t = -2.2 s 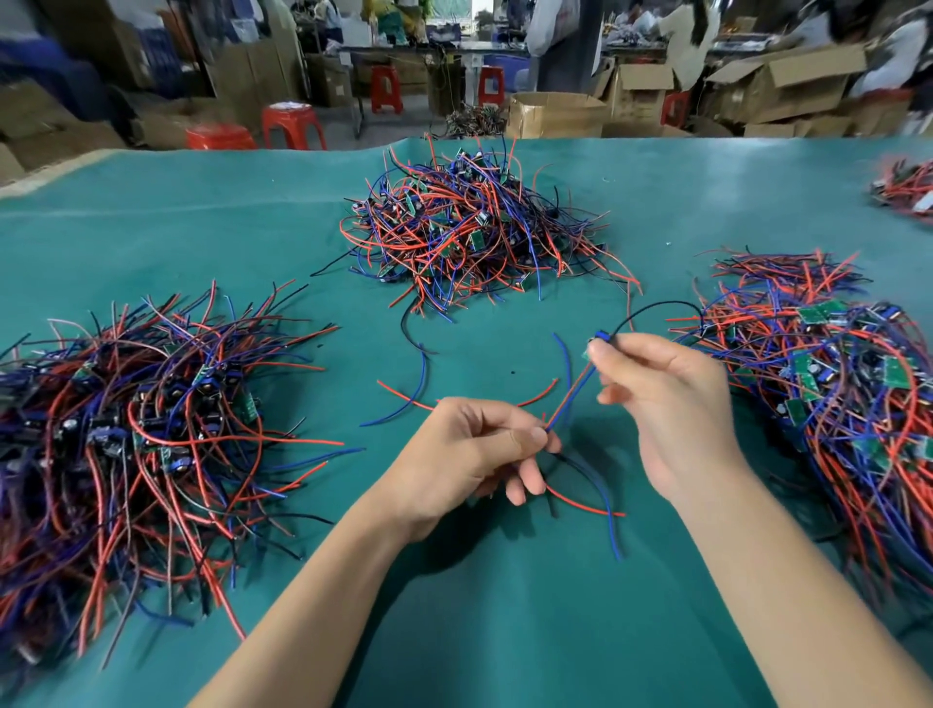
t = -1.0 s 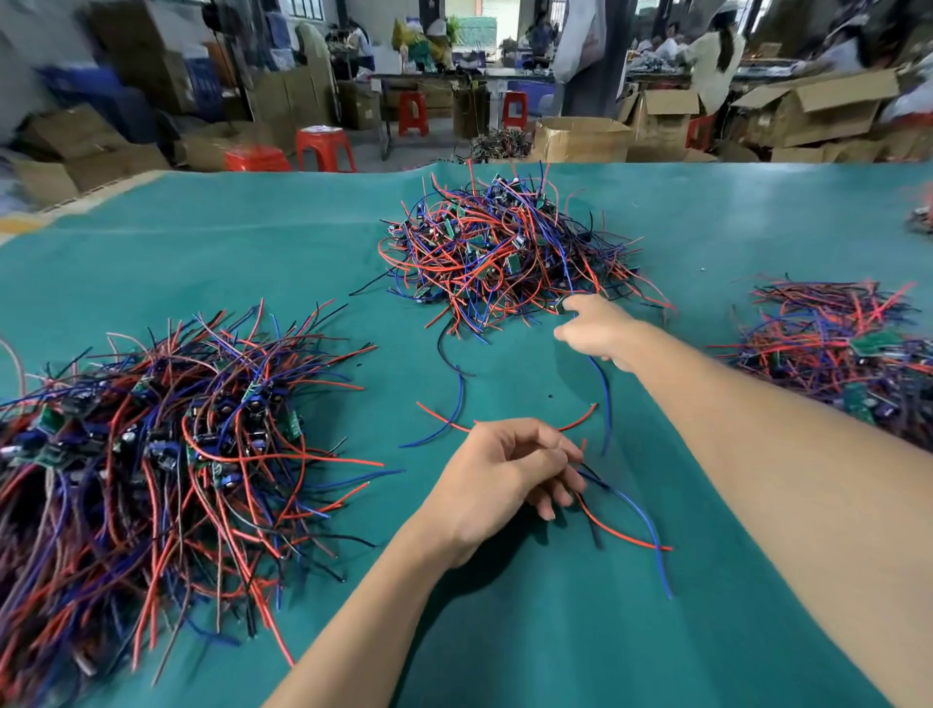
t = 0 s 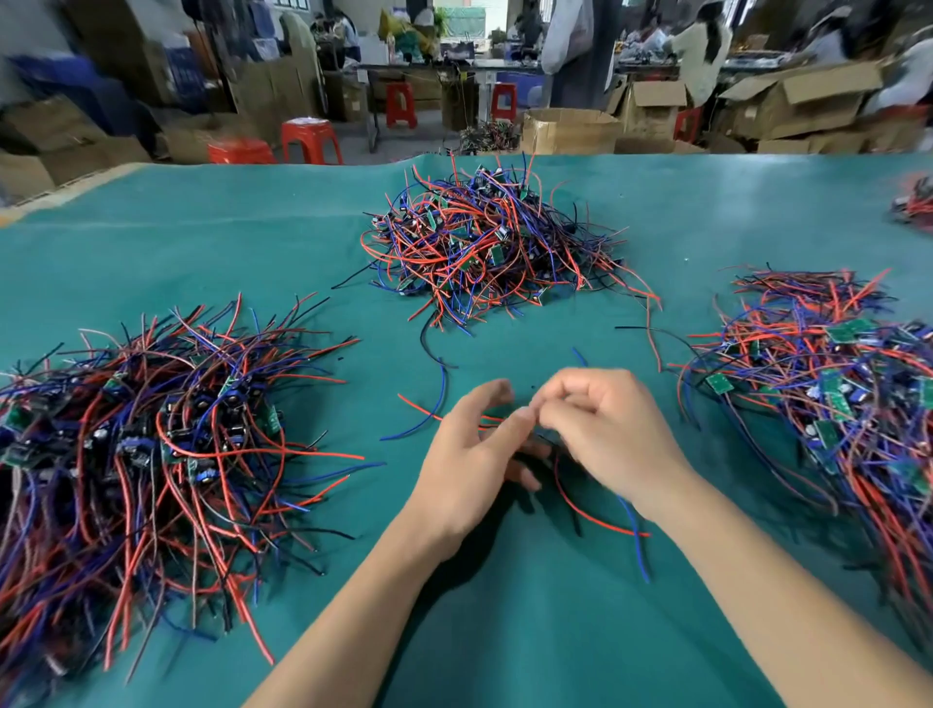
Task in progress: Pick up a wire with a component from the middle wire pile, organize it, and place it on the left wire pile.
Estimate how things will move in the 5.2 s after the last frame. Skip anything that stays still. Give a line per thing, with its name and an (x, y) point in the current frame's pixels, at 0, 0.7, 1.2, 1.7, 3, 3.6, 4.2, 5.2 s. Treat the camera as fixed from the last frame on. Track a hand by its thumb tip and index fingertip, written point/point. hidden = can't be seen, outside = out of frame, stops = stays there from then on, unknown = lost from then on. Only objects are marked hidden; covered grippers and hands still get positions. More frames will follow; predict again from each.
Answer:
small circuit board with colored wires: hidden (554, 311) (547, 403) (544, 408) (548, 439) (536, 422) (618, 398) hidden
left hand: (526, 416)/(518, 391) (535, 440)/(540, 413) (516, 399)/(541, 404) (548, 433)/(550, 415) (564, 447)/(557, 466) (533, 434)/(547, 427) (549, 452)/(561, 468) (539, 450)/(552, 433)
right hand: (540, 414)/(535, 426) (552, 326)/(540, 315) (560, 406)/(557, 403) (550, 402)/(544, 385) (659, 357)/(659, 371) (535, 416)/(532, 405) (651, 343)/(650, 355) (457, 332)/(470, 292)

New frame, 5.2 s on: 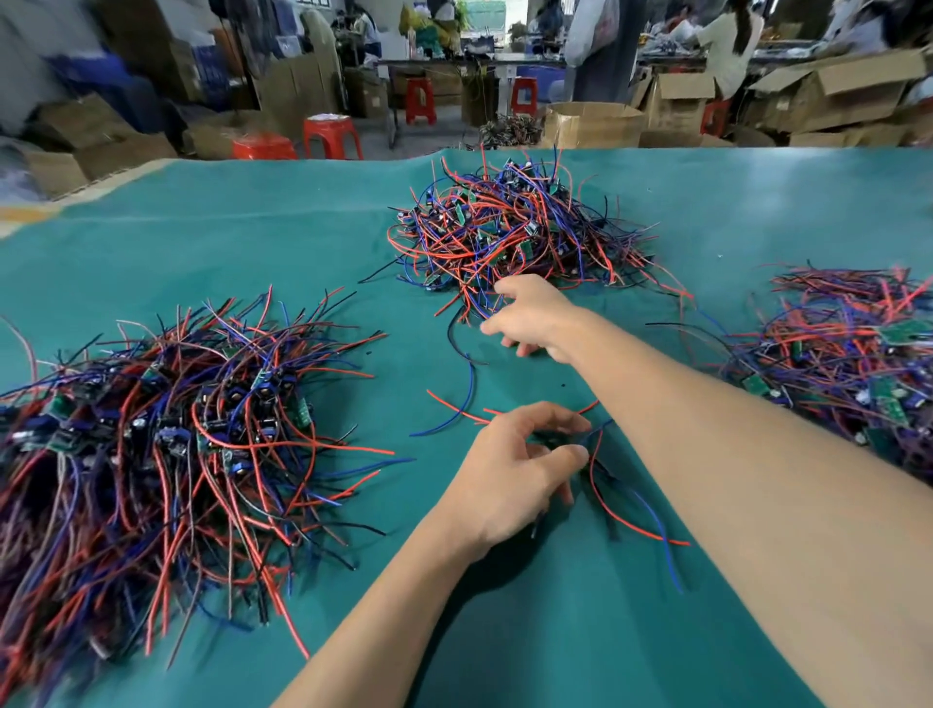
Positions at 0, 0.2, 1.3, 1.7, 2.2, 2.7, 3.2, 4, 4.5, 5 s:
small circuit board with colored wires: hidden (529, 293) (644, 386) (566, 419) (589, 438) (572, 419) (696, 382) hidden hidden hidden
left hand: (572, 449)/(585, 433) (568, 446)/(582, 432) (575, 438)/(580, 423) (578, 414)/(588, 444) (595, 423)/(609, 461) (588, 441)/(603, 440) (592, 450)/(604, 472) (570, 444)/(591, 453) (569, 447)/(590, 454) (559, 420)/(568, 409)
right hand: (485, 328)/(498, 287) (535, 311)/(530, 303) (630, 387)/(632, 378) (572, 455)/(562, 419) (629, 386)/(630, 406) (623, 385)/(614, 402) (669, 356)/(666, 379) (535, 341)/(530, 311) (536, 307)/(565, 298) (569, 325)/(580, 343)

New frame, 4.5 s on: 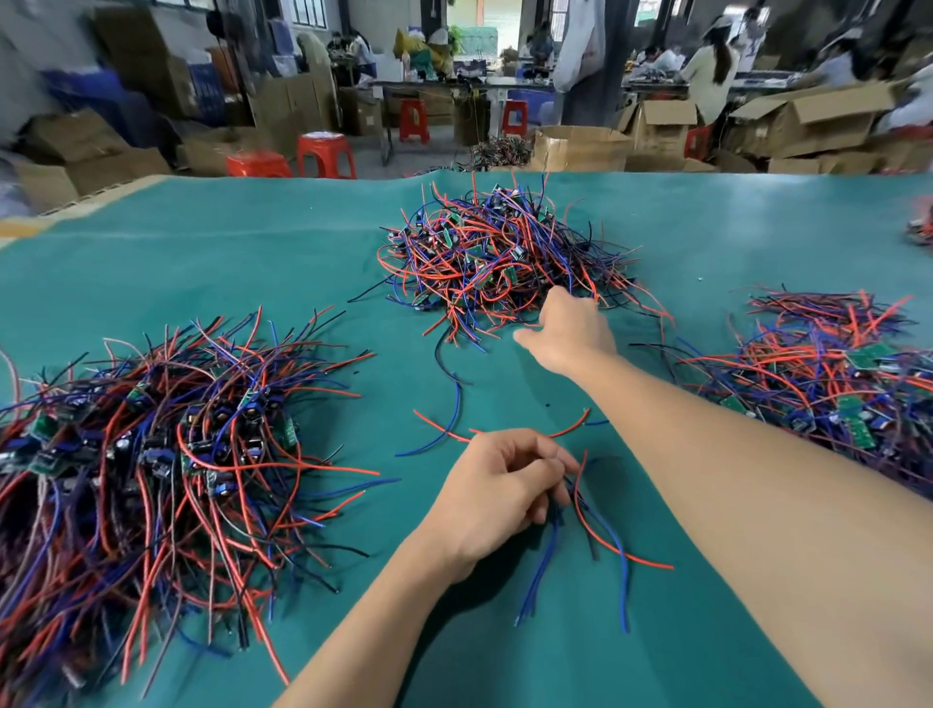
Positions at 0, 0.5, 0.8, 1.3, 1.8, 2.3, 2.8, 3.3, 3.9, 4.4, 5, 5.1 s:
small circuit board with colored wires: hidden (526, 321) (554, 402) (584, 421) (578, 432) (559, 433) (559, 434) (602, 429) (573, 446) (562, 442) (573, 476) (567, 476)
left hand: (551, 467)/(572, 475) (541, 441)/(550, 430) (546, 431)/(561, 443) (565, 472)/(578, 466) (565, 433)/(586, 437) (551, 427)/(559, 435) (548, 434)/(556, 436) (552, 430)/(581, 427) (579, 463)/(576, 469) (563, 467)/(559, 454) (575, 477)/(570, 483) (573, 478)/(561, 483)
right hand: (522, 328)/(550, 319) (552, 347)/(563, 364) (560, 481)/(576, 494) (595, 408)/(589, 449) (571, 455)/(573, 419) (542, 458)/(560, 421) (574, 434)/(582, 423) (608, 423)/(621, 407) (582, 428)/(624, 400) (570, 426)/(566, 440) (574, 449)/(568, 459) (576, 435)/(584, 448)

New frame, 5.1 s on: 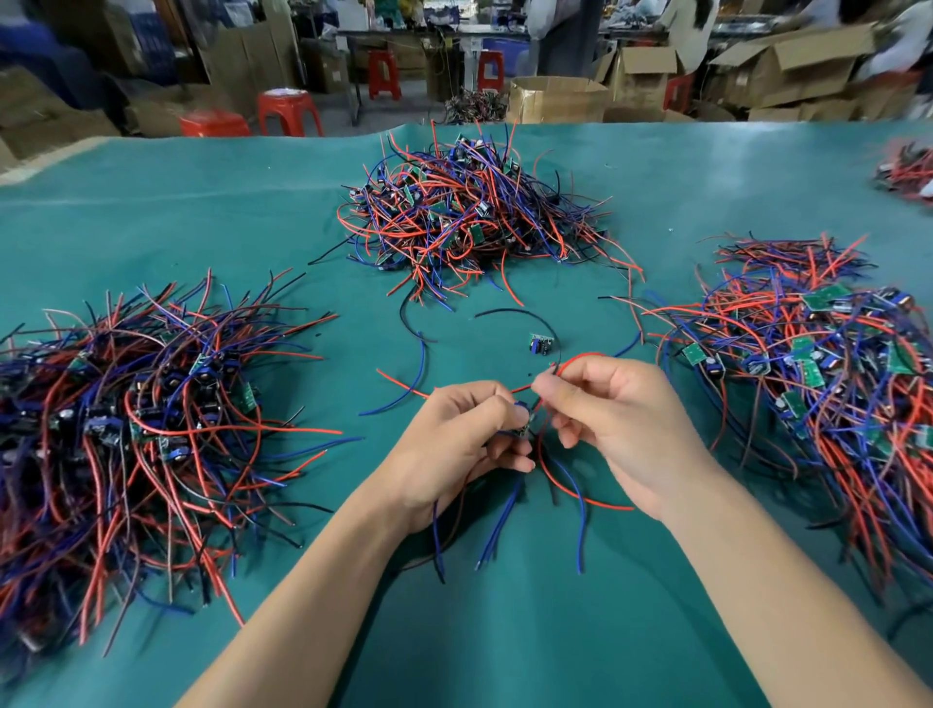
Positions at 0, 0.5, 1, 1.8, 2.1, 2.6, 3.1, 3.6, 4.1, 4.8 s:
small circuit board with colored wires: (526, 423) (528, 415) (519, 372) (597, 367) (759, 260) hidden hidden hidden hidden hidden
small circuit board with colored wires: hidden hidden hidden hidden hidden hidden (537, 272) (477, 357) (513, 367) (515, 391)
left hand: (531, 424)/(518, 429) (534, 423)/(519, 433) (518, 395)/(535, 409) (537, 424)/(551, 440) (533, 426)/(549, 435) (526, 423)/(544, 426) (523, 422)/(542, 418) (486, 376)/(509, 382) (512, 389)/(539, 410) (507, 351)/(539, 409)
right hand: (536, 384)/(544, 396) (684, 327)/(687, 333) (524, 381)/(528, 397) (590, 344)/(602, 338) (753, 225)/(775, 224) (550, 319)/(552, 315) (556, 302)/(538, 301) (506, 468)/(496, 457) (525, 367)/(527, 368) (527, 377)/(516, 381)

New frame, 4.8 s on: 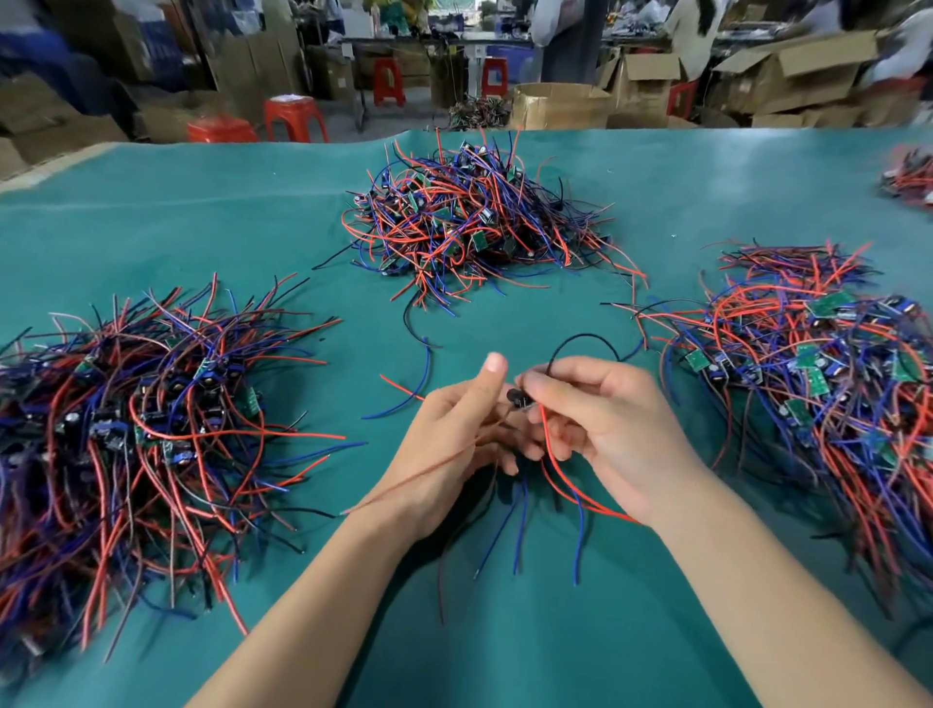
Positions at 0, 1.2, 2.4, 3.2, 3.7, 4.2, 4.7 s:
small circuit board with colored wires: (519, 397) (527, 390) (599, 347) hidden hidden hidden hidden
left hand: (511, 357)/(543, 415) (535, 397)/(531, 424) (530, 418)/(543, 433) (492, 446)/(530, 411) (494, 440)/(530, 415) (495, 438)/(526, 422) (502, 427)/(523, 412)
right hand: (531, 383)/(519, 387) (541, 384)/(520, 386) (570, 345)/(574, 369) (564, 368)/(550, 351) (717, 384)/(725, 357) (504, 303)/(505, 288) (507, 289)/(516, 306)

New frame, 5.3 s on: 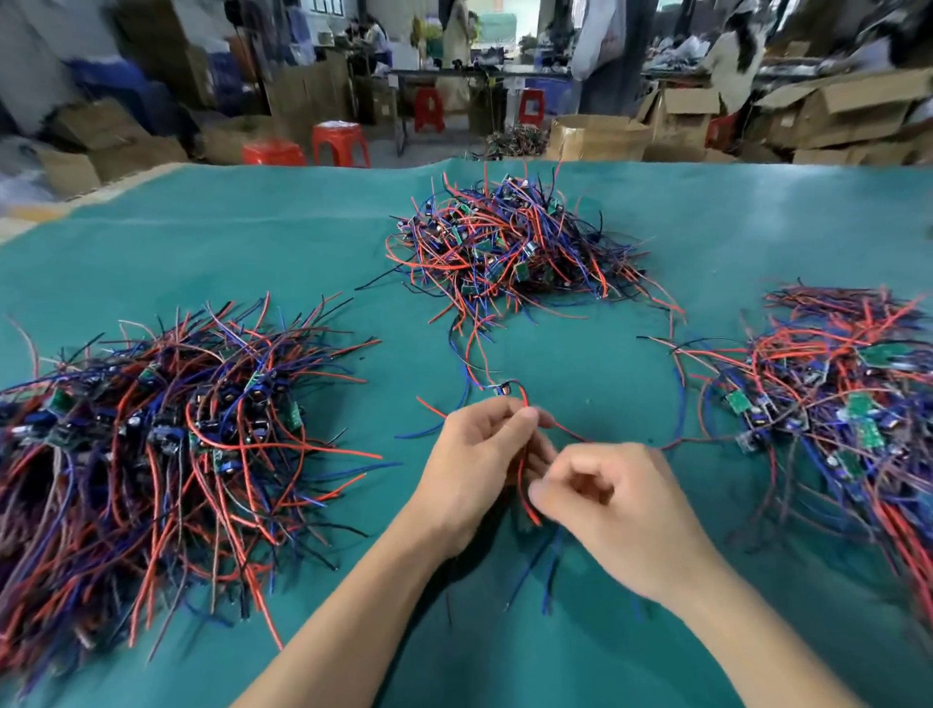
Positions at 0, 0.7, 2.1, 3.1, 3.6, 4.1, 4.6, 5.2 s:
small circuit board with colored wires: (503, 390) (636, 408) (586, 453) (578, 426) (756, 363) (261, 332) hidden hidden
left hand: (533, 413)/(554, 431) (576, 466)/(583, 486) (594, 469)/(589, 493) (567, 437)/(582, 471) (584, 473)/(592, 503) (580, 484)/(568, 499) (565, 466)/(586, 476) (551, 447)/(561, 431)
right hand: (531, 489)/(556, 515) (596, 409)/(592, 395) (635, 394)/(644, 402) (561, 440)/(552, 426) (729, 363)/(725, 367) (236, 257)/(291, 302) (470, 335)/(475, 330) (553, 325)/(541, 325)

